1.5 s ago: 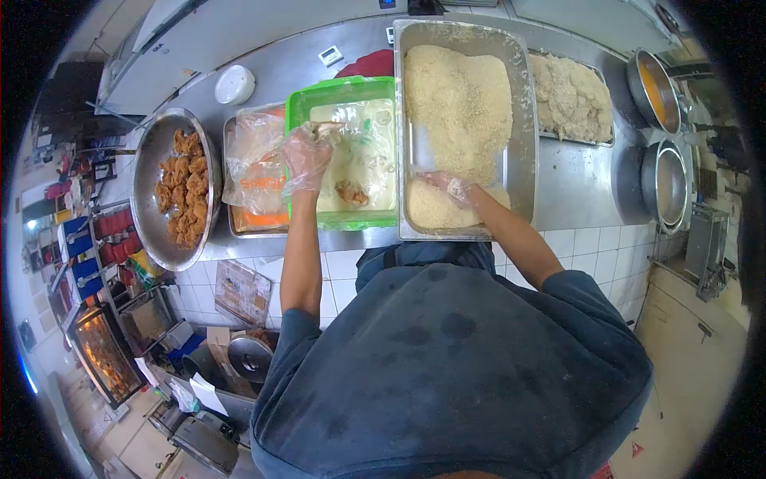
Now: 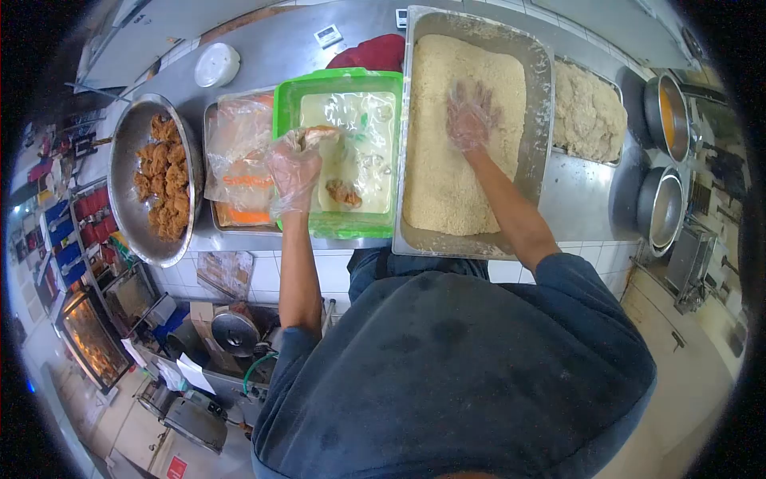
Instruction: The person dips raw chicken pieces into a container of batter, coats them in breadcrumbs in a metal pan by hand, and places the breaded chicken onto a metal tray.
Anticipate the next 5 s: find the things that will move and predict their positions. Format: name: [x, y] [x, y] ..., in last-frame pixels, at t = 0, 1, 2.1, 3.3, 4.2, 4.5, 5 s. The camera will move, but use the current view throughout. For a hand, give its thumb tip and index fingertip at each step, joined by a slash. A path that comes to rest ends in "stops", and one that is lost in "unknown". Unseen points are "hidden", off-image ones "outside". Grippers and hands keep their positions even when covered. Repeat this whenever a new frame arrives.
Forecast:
breaded chicken piece: hidden hidden [507, 144] [656, 161] [627, 99] [611, 88] [612, 99]
long raw chicken piece: [317, 134] [322, 149] [318, 164] [412, 193] [411, 188] [389, 186] [433, 183]
left hand: [309, 144]/[306, 137] [316, 161]/[316, 150] [314, 169]/[309, 158] [396, 195]/[385, 184] [397, 194]/[384, 189] [375, 193]/[363, 190] [428, 186]/[417, 180]
right hand: [450, 104]/[464, 83] [446, 159]/[460, 129] [507, 158]/[515, 135] [653, 168]/[657, 152] [625, 102]/[625, 97] [614, 87]/[615, 86] [616, 115]/[615, 114]

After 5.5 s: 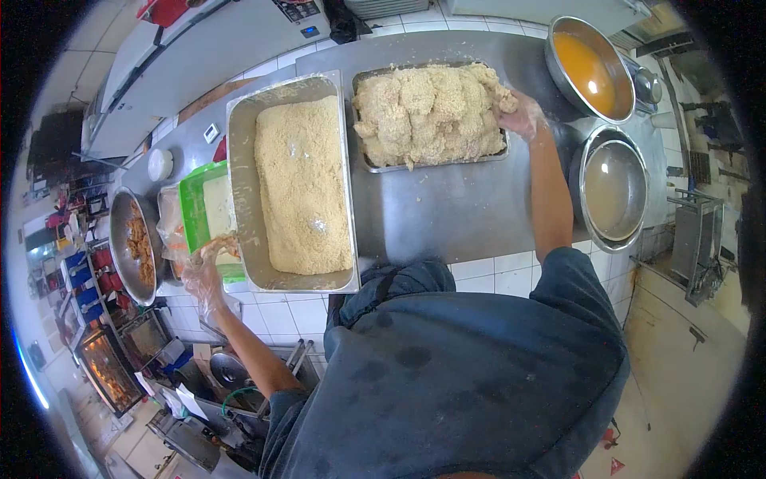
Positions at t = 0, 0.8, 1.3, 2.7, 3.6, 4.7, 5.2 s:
long raw chicken piece: [220, 244] [221, 244] [222, 242] [272, 215] [297, 191] hidden hidden
small raw chicken piece: hidden hidden hidden hidden [233, 256] [228, 230] [250, 219]
left hand: [210, 249]/[206, 247] [213, 249]/[209, 245] [212, 249]/[208, 247] [238, 240]/[237, 235] [226, 251]/[221, 245] [235, 252]/[232, 244] [237, 211]/[235, 209]
right hand: [505, 94]/[495, 93] [509, 125]/[511, 121] [517, 119]/[518, 113] [338, 235]/[346, 231] [292, 237]/[300, 229] [249, 201]/[256, 187] [266, 239]/[280, 236]

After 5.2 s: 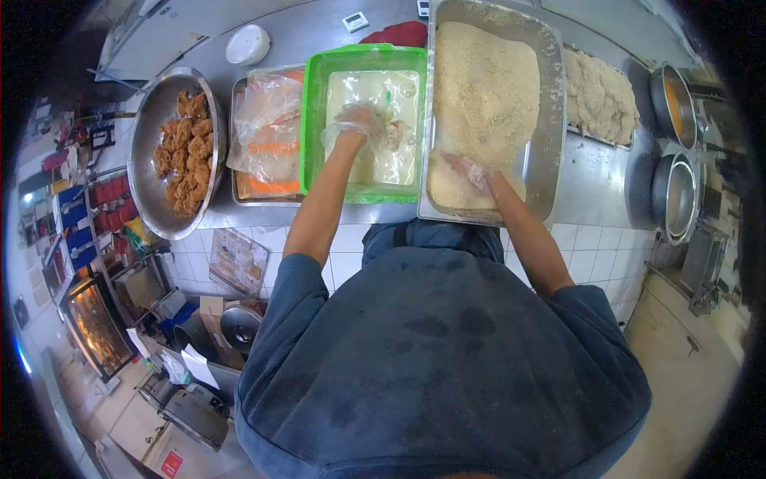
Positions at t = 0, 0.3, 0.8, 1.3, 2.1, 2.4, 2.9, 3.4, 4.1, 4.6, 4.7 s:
small raw chicken piece: [390, 132] [383, 122] [373, 109] [366, 125] [372, 120] [362, 127] [360, 129] [361, 132] [365, 137] [369, 131] [367, 131]
left hand: [375, 118]/[367, 116] [392, 122]/[382, 116] [385, 115]/[383, 101] [369, 129]/[368, 115] [373, 124]/[370, 110] [364, 126]/[360, 114] [363, 124]/[359, 112] [364, 129]/[358, 117] [374, 134]/[363, 124] [372, 139]/[362, 129] [373, 140]/[363, 132]
right hand: [443, 156]/[442, 159] [473, 133]/[458, 137] [496, 128]/[500, 125] [440, 153]/[440, 153] [484, 82]/[490, 76] [465, 95]/[485, 83] [464, 104]/[475, 83] [473, 133]/[481, 109] [468, 110]/[476, 88] [480, 144]/[482, 126] [479, 144]/[481, 125]

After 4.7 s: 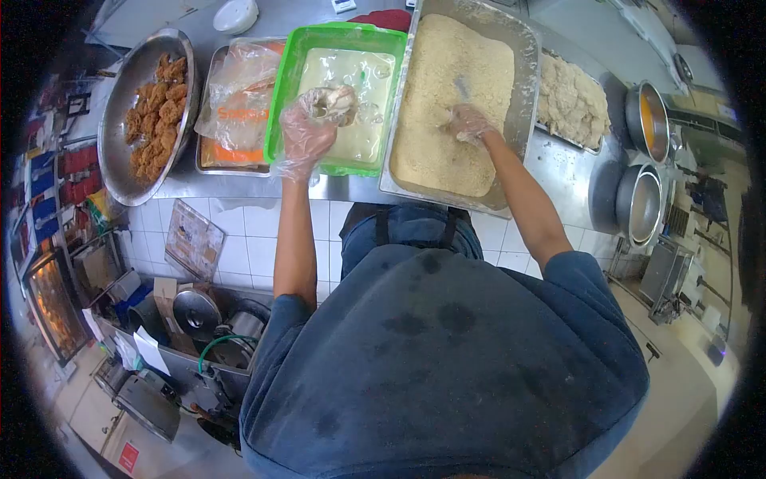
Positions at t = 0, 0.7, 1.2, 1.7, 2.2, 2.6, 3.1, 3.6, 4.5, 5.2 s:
long raw chicken piece: [452, 125] [489, 101] [519, 83] [596, 96] [572, 78] hidden hidden hidden hidden hidden
small raw chicken piece: [337, 103] [333, 98] [348, 97] [393, 116] [427, 114] [452, 75] [458, 75] [458, 75] hidden hidden
left hand: [343, 105]/[335, 97] [334, 111]/[329, 99] [376, 97]/[364, 87] [436, 112]/[428, 107] [479, 114]/[470, 106] [512, 86]/[491, 82] [456, 101]/[450, 90] [341, 119]/[336, 111] [331, 128]/[331, 116] [332, 131]/[332, 117]
right hand: [446, 129]/[450, 113] [500, 113]/[503, 92] [535, 97]/[538, 75] [602, 105]/[601, 89] [583, 66]/[580, 54] [593, 99]/[590, 89] [523, 121]/[521, 108] [458, 159]/[463, 147] [464, 93]/[453, 93] [416, 123]/[404, 139]

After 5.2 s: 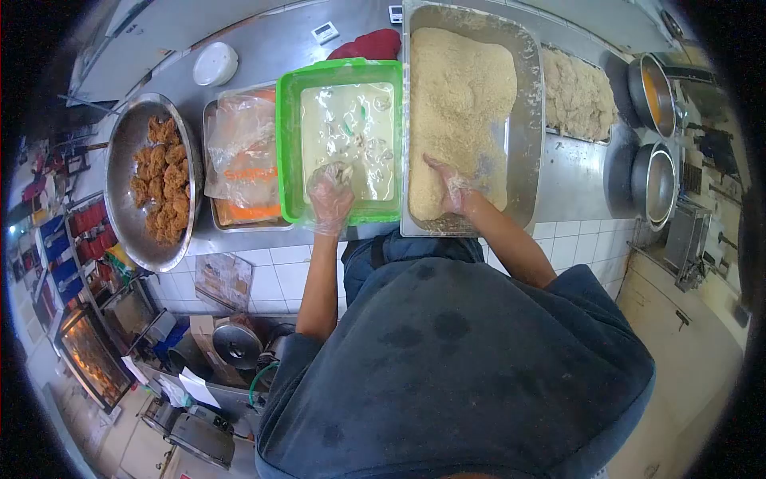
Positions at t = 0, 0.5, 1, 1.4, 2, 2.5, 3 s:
right hand: [427, 157]/[417, 173] [484, 75]/[484, 84] [440, 121]/[458, 101] [460, 97]/[478, 85] [445, 107]/[466, 92] [453, 94]/[463, 89] [464, 130]/[466, 108]

